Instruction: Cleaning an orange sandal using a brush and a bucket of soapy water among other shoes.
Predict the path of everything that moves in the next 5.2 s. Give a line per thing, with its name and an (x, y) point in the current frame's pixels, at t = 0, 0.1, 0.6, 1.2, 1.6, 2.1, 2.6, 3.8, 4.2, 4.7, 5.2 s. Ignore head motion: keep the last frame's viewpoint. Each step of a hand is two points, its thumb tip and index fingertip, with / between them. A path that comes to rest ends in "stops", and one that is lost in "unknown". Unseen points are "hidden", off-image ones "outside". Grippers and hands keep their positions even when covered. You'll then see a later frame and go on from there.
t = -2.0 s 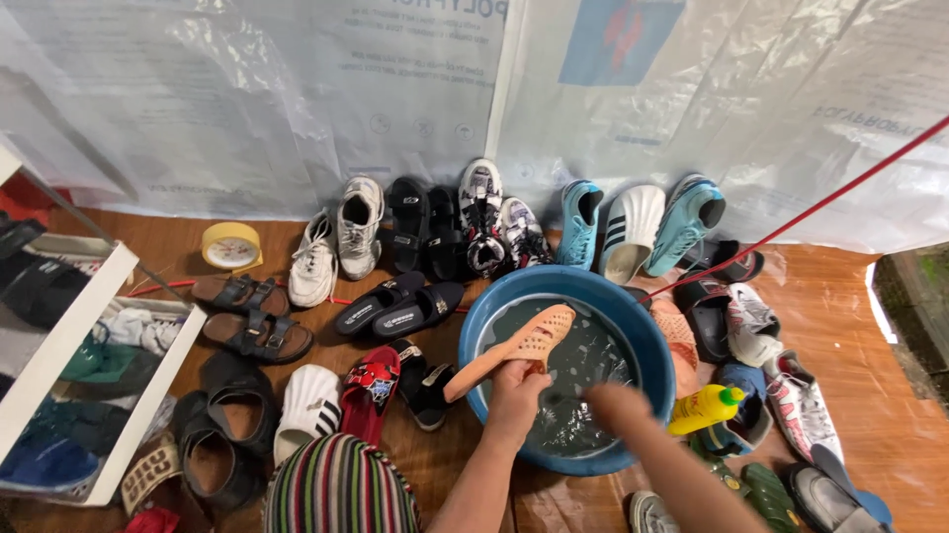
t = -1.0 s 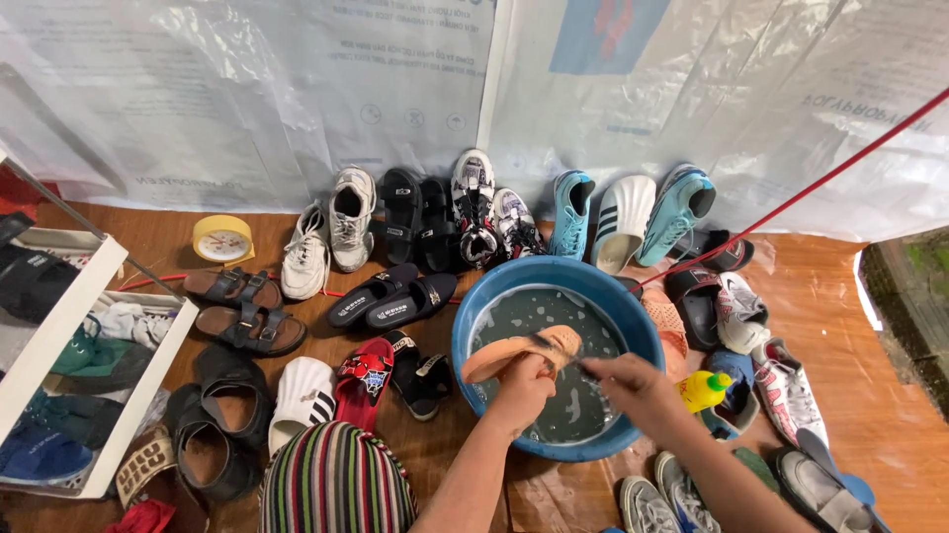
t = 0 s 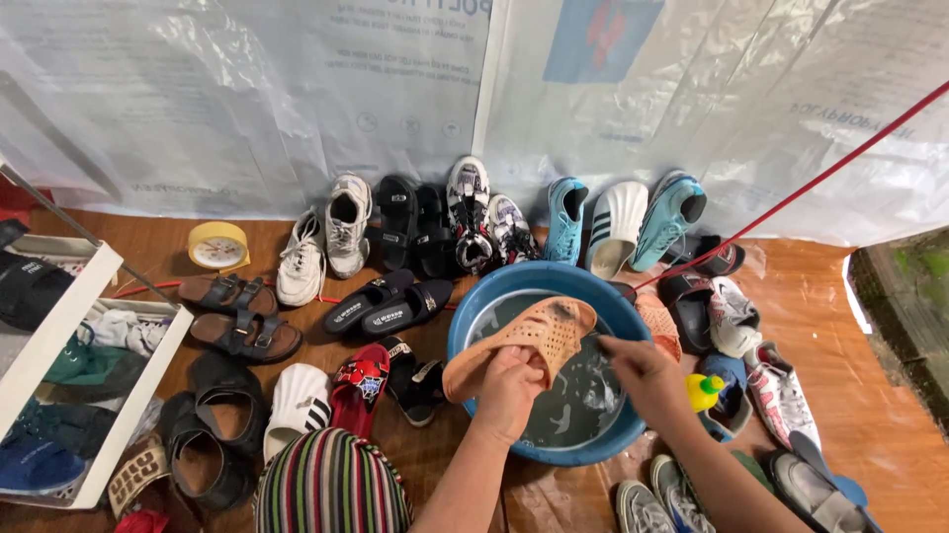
orange perforated sandal: (522, 342) (519, 337) (519, 337) (516, 337) (516, 341) (516, 338) (538, 347) (530, 337) (542, 346) (542, 355) (546, 357)
dark toothbrush: (587, 330) (585, 329) (564, 341) (560, 356) (583, 342) (563, 371) (582, 334) (569, 351) (597, 331) (590, 337) (579, 346)
left hand: (533, 372)/(543, 334) (532, 370)/(540, 332) (526, 362)/(529, 325) (525, 364)/(523, 323) (524, 364)/(519, 322) (520, 361)/(513, 322) (528, 368)/(535, 331) (534, 373)/(530, 315) (527, 369)/(530, 326) (519, 364)/(527, 335) (509, 346)/(527, 345)
right hand: (613, 365)/(602, 345) (611, 369)/(600, 350) (600, 374)/(584, 350) (599, 383)/(582, 362) (612, 376)/(597, 358) (601, 395)/(583, 376) (606, 373)/(604, 326) (614, 378)/(595, 356) (630, 366)/(615, 342) (630, 366)/(613, 346) (614, 377)/(596, 355)

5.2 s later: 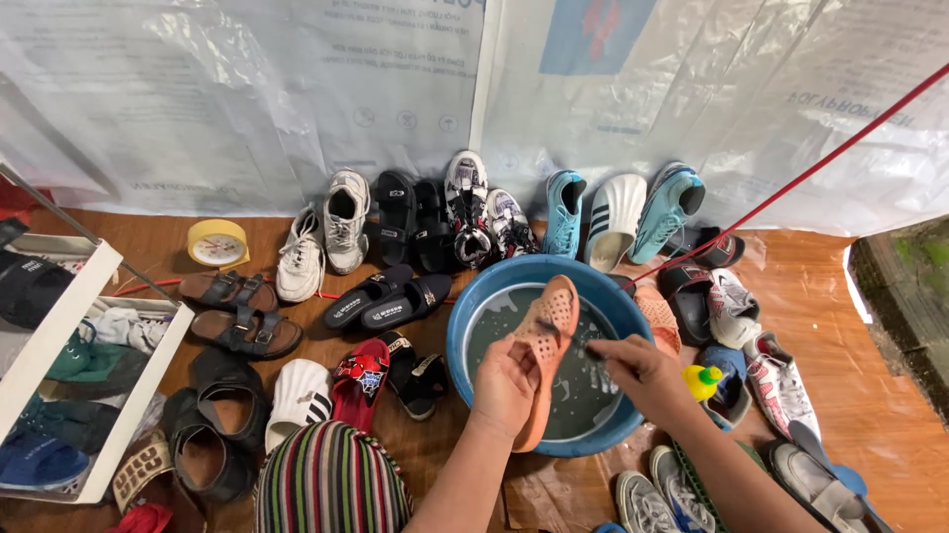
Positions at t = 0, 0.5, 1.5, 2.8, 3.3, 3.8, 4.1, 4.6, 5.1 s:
orange perforated sandal: (543, 352) (543, 352) (539, 343) (549, 337) (555, 310) (550, 304) (515, 292) (508, 297) (525, 305)
dark toothbrush: (575, 341) (568, 346) (602, 319) (576, 352) (585, 331) (581, 337) (619, 339) (555, 426) (587, 323)
left hand: (505, 341)/(523, 340) (494, 335)/(520, 329) (495, 337)/(528, 324) (469, 314)/(516, 327) (501, 299)/(536, 295) (491, 288)/(530, 281) (474, 289)/(498, 274) (476, 306)/(490, 289) (491, 297)/(501, 291)
right hand: (611, 371)/(592, 350) (606, 374)/(588, 354) (634, 353)/(618, 332) (619, 370)/(597, 350) (623, 353)/(608, 331) (626, 345)/(602, 328) (643, 357)/(629, 346) (584, 425)/(577, 427) (630, 342)/(616, 323)

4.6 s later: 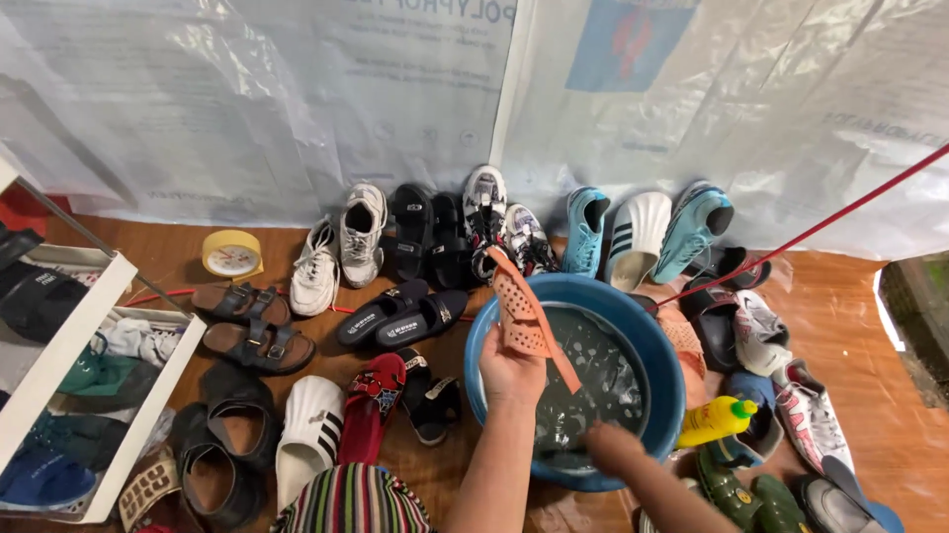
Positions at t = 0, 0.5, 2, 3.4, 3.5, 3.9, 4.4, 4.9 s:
orange perforated sandal: (526, 320) (543, 327) (567, 336) (562, 338) stops
dark toothbrush: (571, 449) (610, 348) (622, 322) (624, 326) (609, 339) (598, 346) (631, 329) (620, 337)
left hand: (493, 328)/(508, 311) (508, 319)/(518, 312) (559, 331)/(555, 317) (592, 354)/(591, 340) (592, 352)/(592, 344) (595, 353)/(588, 368) (597, 364)/(589, 373) (596, 366)/(589, 362)
right hand: (601, 449)/(593, 450) (656, 369)/(642, 349) (655, 347)/(646, 328) (652, 361)/(639, 342) (647, 366)/(634, 347) (639, 372)/(628, 355) (659, 365)/(646, 349) (650, 369)/(637, 355)

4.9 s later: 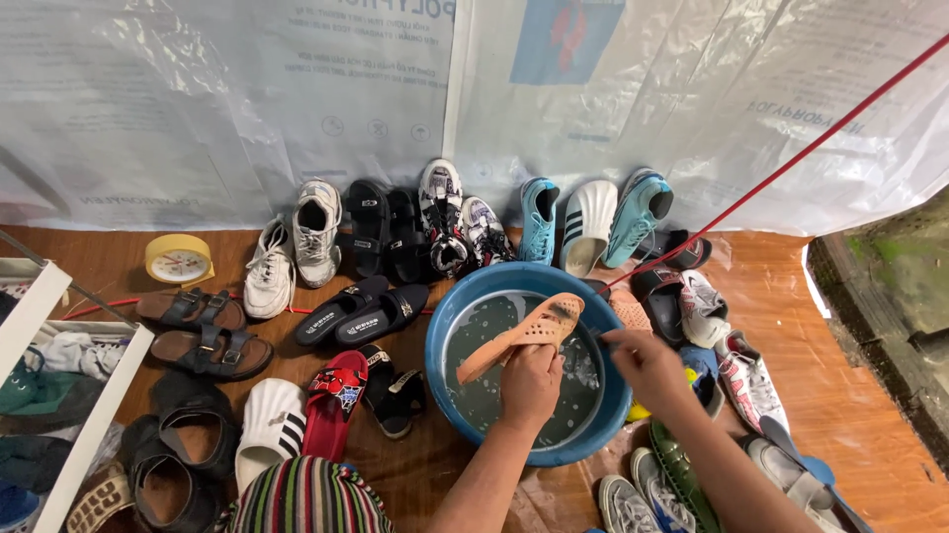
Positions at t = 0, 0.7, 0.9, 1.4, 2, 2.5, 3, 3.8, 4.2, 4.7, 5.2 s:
dark toothbrush: (586, 327) (590, 336) (575, 341) (568, 342) (603, 317) (611, 316) (573, 344) (584, 330) (586, 330) (570, 356) (573, 350)
left hand: (563, 356)/(557, 353) (565, 355)/(560, 350) (569, 358)/(562, 354) (568, 358)/(563, 358) (569, 360)/(562, 358) (571, 359)/(560, 365) (568, 343)/(559, 363) (560, 348)/(554, 363) (554, 346)/(551, 344) (547, 347)/(540, 329) (548, 343)/(523, 315)
right hand: (615, 357)/(602, 344) (632, 356)/(612, 338) (617, 356)/(599, 339) (612, 355)/(594, 339) (639, 344)/(624, 327) (639, 345)/(624, 326) (598, 371)/(587, 352) (596, 368)/(588, 346) (600, 373)/(591, 354) (583, 388)/(575, 369) (590, 384)/(579, 365)

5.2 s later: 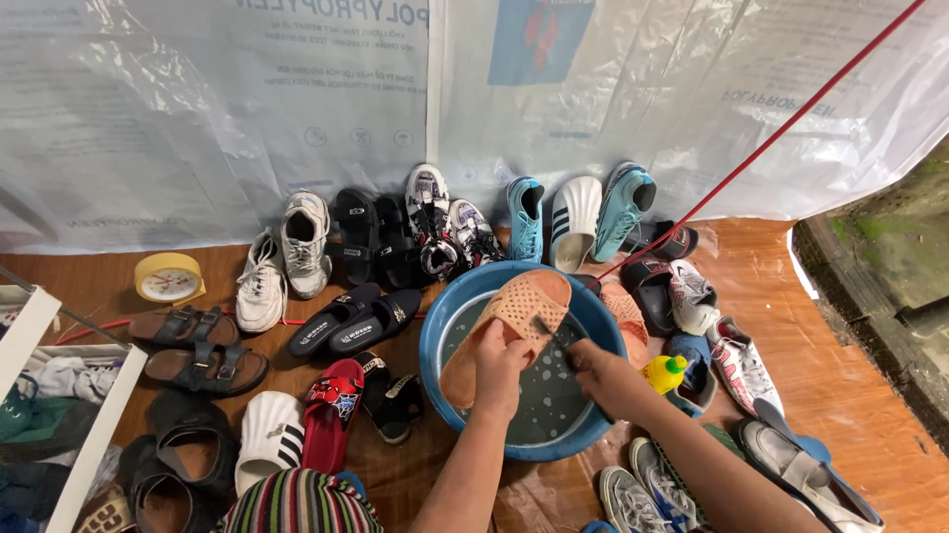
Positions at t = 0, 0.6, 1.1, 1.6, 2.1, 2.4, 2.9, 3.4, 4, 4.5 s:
orange perforated sandal: (507, 326) (506, 326) (502, 318) (499, 326) (487, 325) (490, 323) (498, 317) (518, 318) (534, 329) (517, 346)
dark toothbrush: (560, 345) (558, 357) (563, 329) (585, 333) (580, 351) (616, 326) (591, 312) (573, 303) (588, 313) (554, 327)
left hand: (534, 339)/(510, 313) (525, 333)/(500, 307) (534, 327)/(528, 335) (524, 337)/(511, 332) (509, 342)/(506, 332) (508, 345)/(509, 332) (533, 341)/(527, 350) (542, 354)/(546, 357) (551, 366)/(556, 366) (542, 350)/(540, 356)
right hand: (579, 377)/(568, 359) (573, 385)/(564, 370) (581, 368)/(572, 348) (620, 348)/(608, 333) (626, 353)/(609, 346) (648, 349)/(630, 332) (606, 343)/(599, 326) (576, 337)/(573, 324) (568, 343)/(571, 343) (554, 350)/(555, 347)

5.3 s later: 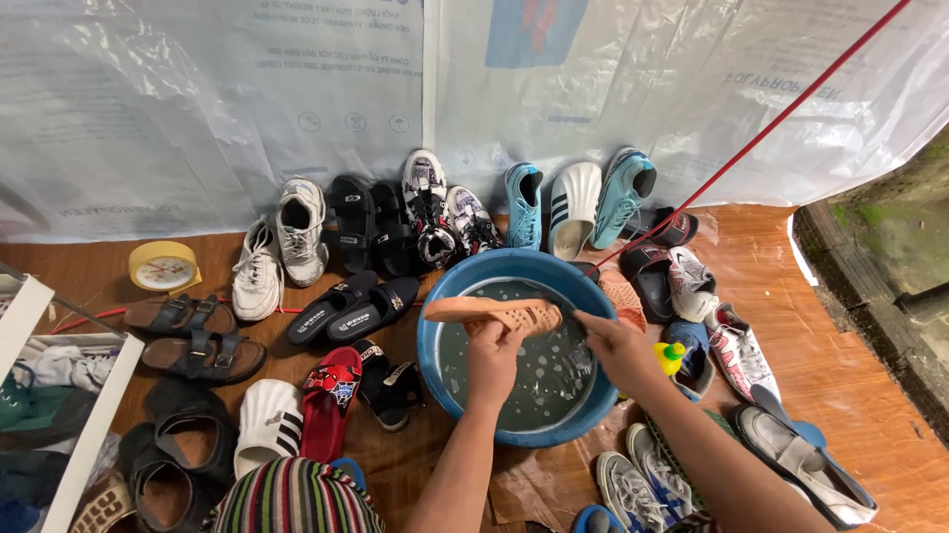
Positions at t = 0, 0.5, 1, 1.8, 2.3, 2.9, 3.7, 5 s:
orange perforated sandal: (495, 312) (496, 315) (487, 315) (475, 326) (483, 325) (473, 321) (482, 319) (503, 320)
dark toothbrush: (572, 314) (582, 318) (590, 345) (572, 337) (515, 326) (544, 323) (530, 325) (551, 329)
left hand: (520, 332)/(518, 323) (517, 330)/(515, 324) (509, 326)/(508, 320) (503, 342)/(502, 342) (511, 342)/(510, 340) (504, 333)/(498, 323) (505, 343)/(507, 337) (510, 348)/(506, 348)
right hand: (592, 342)/(574, 314) (592, 344)/(582, 317) (604, 363)/(593, 341) (600, 353)/(586, 339) (556, 364)/(534, 335) (569, 358)/(553, 332) (561, 361)/(540, 330) (602, 342)/(570, 321)

